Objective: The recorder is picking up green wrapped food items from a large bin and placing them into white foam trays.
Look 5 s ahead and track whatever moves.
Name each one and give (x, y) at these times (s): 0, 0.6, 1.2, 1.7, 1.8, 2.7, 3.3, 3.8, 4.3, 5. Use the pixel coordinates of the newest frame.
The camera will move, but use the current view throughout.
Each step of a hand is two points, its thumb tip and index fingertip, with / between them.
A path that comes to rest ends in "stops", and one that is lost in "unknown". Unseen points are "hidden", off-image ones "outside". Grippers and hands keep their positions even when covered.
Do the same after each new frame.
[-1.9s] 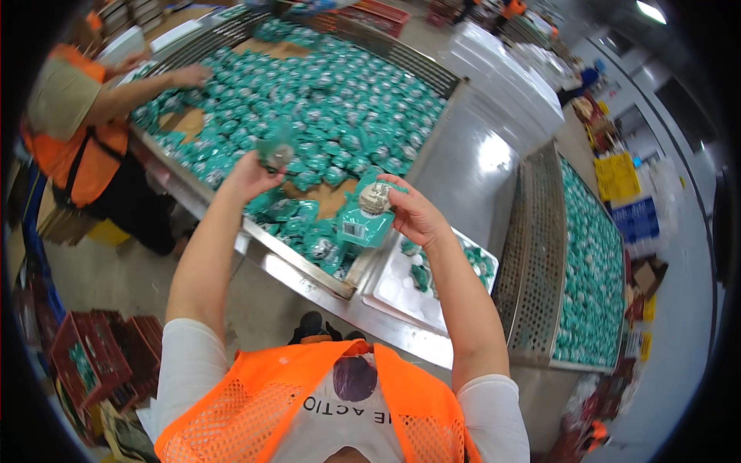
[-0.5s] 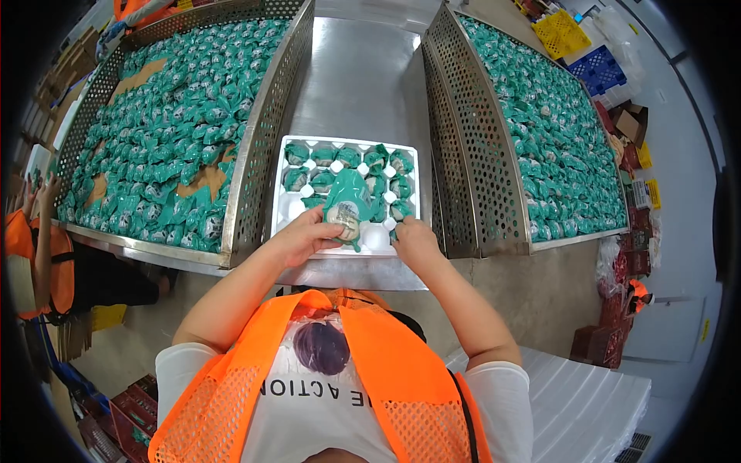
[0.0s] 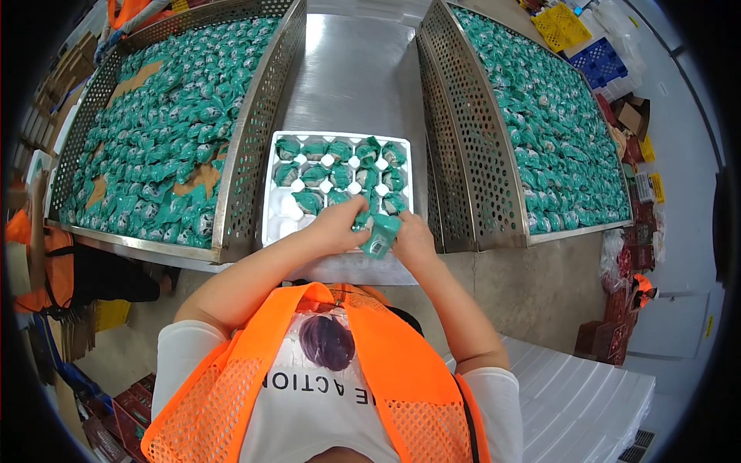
green wrapped egg: hidden hidden hidden hidden hidden (190, 183) (295, 168) (353, 218) (345, 223) (343, 225)
green wrapped egg: hidden hidden hidden hidden hidden (202, 201) (180, 164) (174, 170) (170, 147) (290, 188)
left hand: (369, 230)/(367, 204) (364, 243)/(373, 228) (377, 244)/(381, 228) (213, 227)/(210, 206) (220, 238)/(217, 213) (199, 213)/(202, 195) (179, 171)/(175, 166) (162, 164)/(169, 167) (156, 151)/(173, 142) (288, 203)/(280, 188)
right hand: (395, 235)/(397, 227) (391, 238)/(394, 228) (398, 232)/(399, 213) (353, 186)/(349, 158) (311, 177)/(303, 150) (199, 179)/(195, 174) (326, 174)/(311, 142) (362, 218)/(361, 203) (345, 232)/(350, 216) (343, 231)/(349, 225)

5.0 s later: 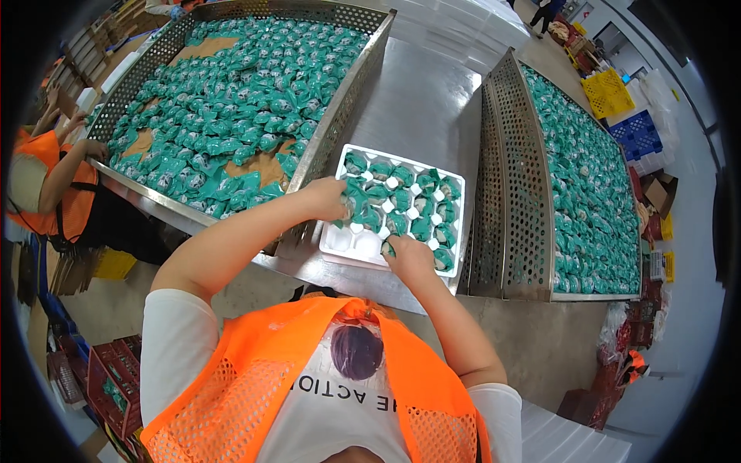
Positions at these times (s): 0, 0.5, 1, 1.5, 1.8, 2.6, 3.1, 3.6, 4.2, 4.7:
green wrapped egg: (351, 200) (356, 200) (355, 217) (347, 214) (356, 207) (350, 214) (344, 209) stops
green wrapped egg: hidden hidden hidden hidden hidden hidden hidden hidden (242, 168) (359, 198)
green wrapped egg: hidden hidden hidden hidden hidden hidden hidden hidden (232, 129) (221, 117)
left hand: (344, 214)/(338, 197) (347, 214)/(349, 208) (344, 212)/(366, 193) (339, 213)/(340, 203) (348, 211)/(347, 204) (344, 219)/(343, 216) (295, 159)/(300, 150) (239, 177)/(237, 170) (230, 134)/(223, 130) (205, 113)/(218, 113)
right hand: (388, 253)/(395, 249) (385, 253)/(391, 245) (387, 252)/(393, 246) (387, 255)/(391, 245) (387, 255)/(392, 245) (388, 256)/(393, 244) (417, 251)/(418, 226) (257, 203)/(248, 188) (246, 170)/(245, 159) (374, 180)/(363, 165)

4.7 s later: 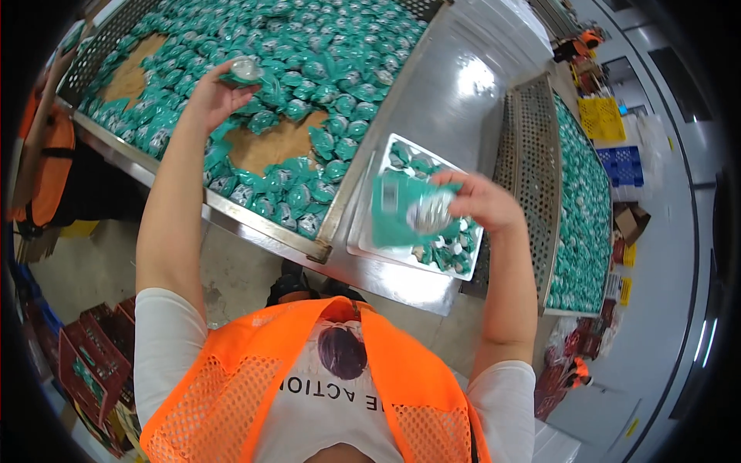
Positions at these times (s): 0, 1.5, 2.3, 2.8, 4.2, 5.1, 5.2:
green wrapped egg: (417, 210) (402, 254) (396, 247) (393, 243) hidden hidden hidden
green wrapped egg: (244, 72) (389, 240) (365, 231) (364, 231) hidden hidden hidden
white foam egg tray: (425, 210) (425, 210) (425, 210) (419, 207) (417, 275) (414, 258) (415, 258)
white foam lid: hidden hidden hidden hidden (443, 228) (428, 210) (429, 211)
left hand: (229, 64)/(242, 67) (386, 257)/(400, 227) (362, 251)/(348, 226) (363, 202)/(350, 195) (361, 259)/(356, 219) (397, 204)/(372, 184) (400, 205)/(375, 182)
right hand: (444, 199)/(428, 177) (411, 232)/(393, 232) (374, 244)/(379, 230) (407, 231)/(413, 215) (505, 246)/(504, 233) (473, 226)/(479, 217) (473, 224)/(470, 220)

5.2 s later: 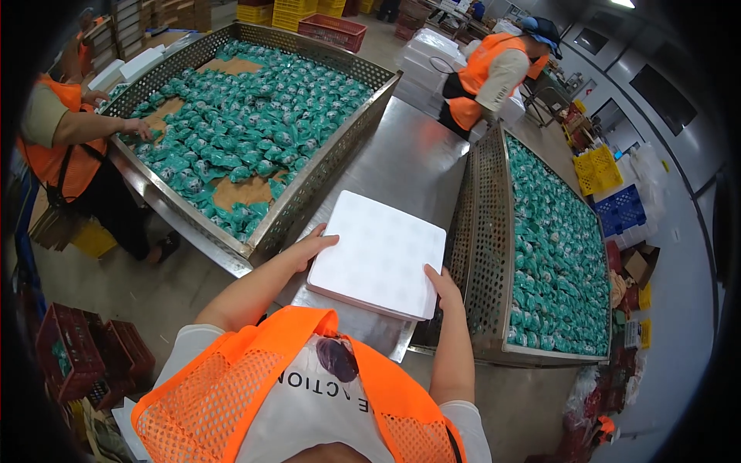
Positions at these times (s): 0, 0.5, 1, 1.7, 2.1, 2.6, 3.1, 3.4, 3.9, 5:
white foam egg tray: (368, 301) (388, 272) (423, 257) (373, 263) (400, 215) (402, 206) (389, 192) hidden hidden hidden
white foam lid: (377, 253) (394, 258) (433, 246) (394, 257) (411, 196) (411, 183) (398, 175) hidden hidden hidden
left hand: (339, 240)/(326, 227) (331, 259)/(328, 219) (295, 226)/(279, 234) (344, 204)/(352, 190) (381, 160)/(373, 166) (328, 246)/(325, 224) (259, 335)/(251, 307) (205, 402)/(186, 381) unknown
right hand: (425, 266)/(427, 266) (446, 287)/(442, 275) (510, 296)/(493, 268) (434, 324)/(422, 297) (451, 245)/(440, 230) (445, 195)/(456, 186) (363, 175)/(371, 155) (167, 309)/(152, 301) (154, 450)/(149, 459) (203, 418)/(197, 414)

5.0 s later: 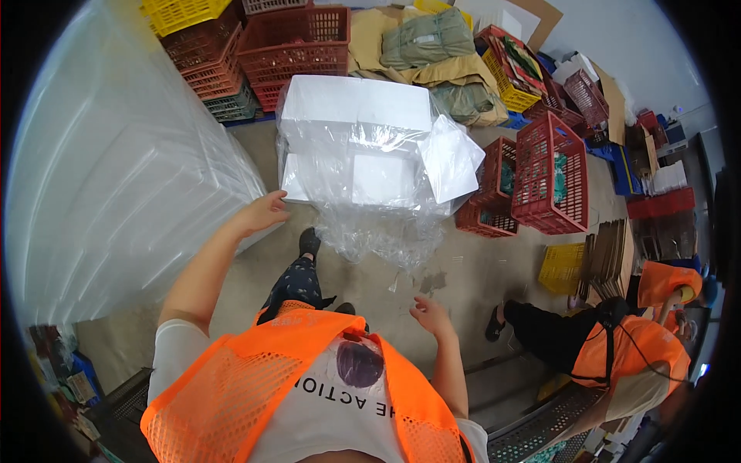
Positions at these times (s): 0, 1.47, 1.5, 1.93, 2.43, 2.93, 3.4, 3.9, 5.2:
large clear plastic bag: (365, 185) (364, 125) (366, 125) (425, 141) (441, 158) (382, 89) (355, 99) (363, 126) (378, 161)
stack of white foam boxes: (353, 106) (353, 106) (353, 106) (353, 106) (353, 106) (353, 106) (353, 106) (353, 106) (375, 139)
left hand: (287, 219)/(284, 195) (284, 54)/(285, 47) (290, 52)/(287, 45) (381, 159)/(360, 120) (372, 109)/(366, 101) (280, 38)/(280, 40) (331, 29)/(312, 18) (309, 56)/(302, 60) (375, 110)/(380, 98)
right hand: (411, 312)/(416, 299) (423, 130)/(428, 118) (427, 135)/(431, 123) (492, 105)/(486, 99) (545, 121)/(542, 108) (478, 40)/(483, 29) (431, 107)/(430, 107) (421, 103)/(419, 102) (414, 163)/(413, 163)

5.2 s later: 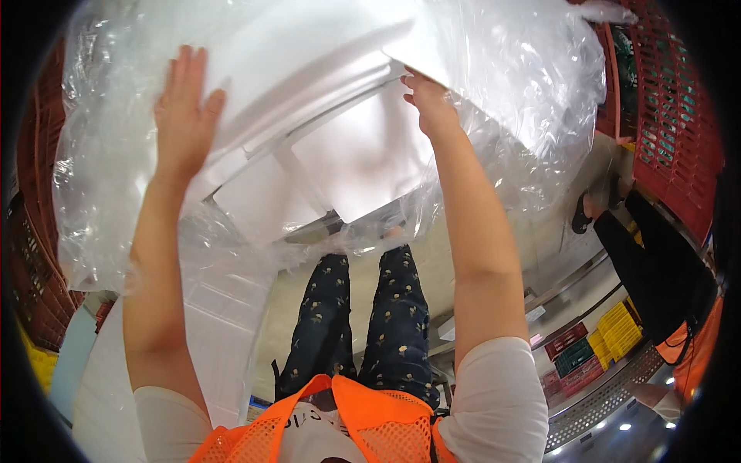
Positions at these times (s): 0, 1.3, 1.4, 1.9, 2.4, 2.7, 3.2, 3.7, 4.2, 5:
stack of white foam boxes: (295, 98) (268, 111) (259, 115) (283, 162) (479, 336) (510, 422) outside outside outside outside
left hand: (224, 95)/(208, 56) (153, 132)/(141, 103) (137, 150)/(123, 122) (122, 185)/(128, 183) (348, 327)/(368, 316) (477, 393)/(481, 388) outside/(531, 461) outside outside outside
right hand: (407, 86)/(404, 79) (386, 84)/(381, 85) (386, 95)/(378, 94) (448, 135)/(424, 133) (582, 417)/(579, 386) outside outside unknown

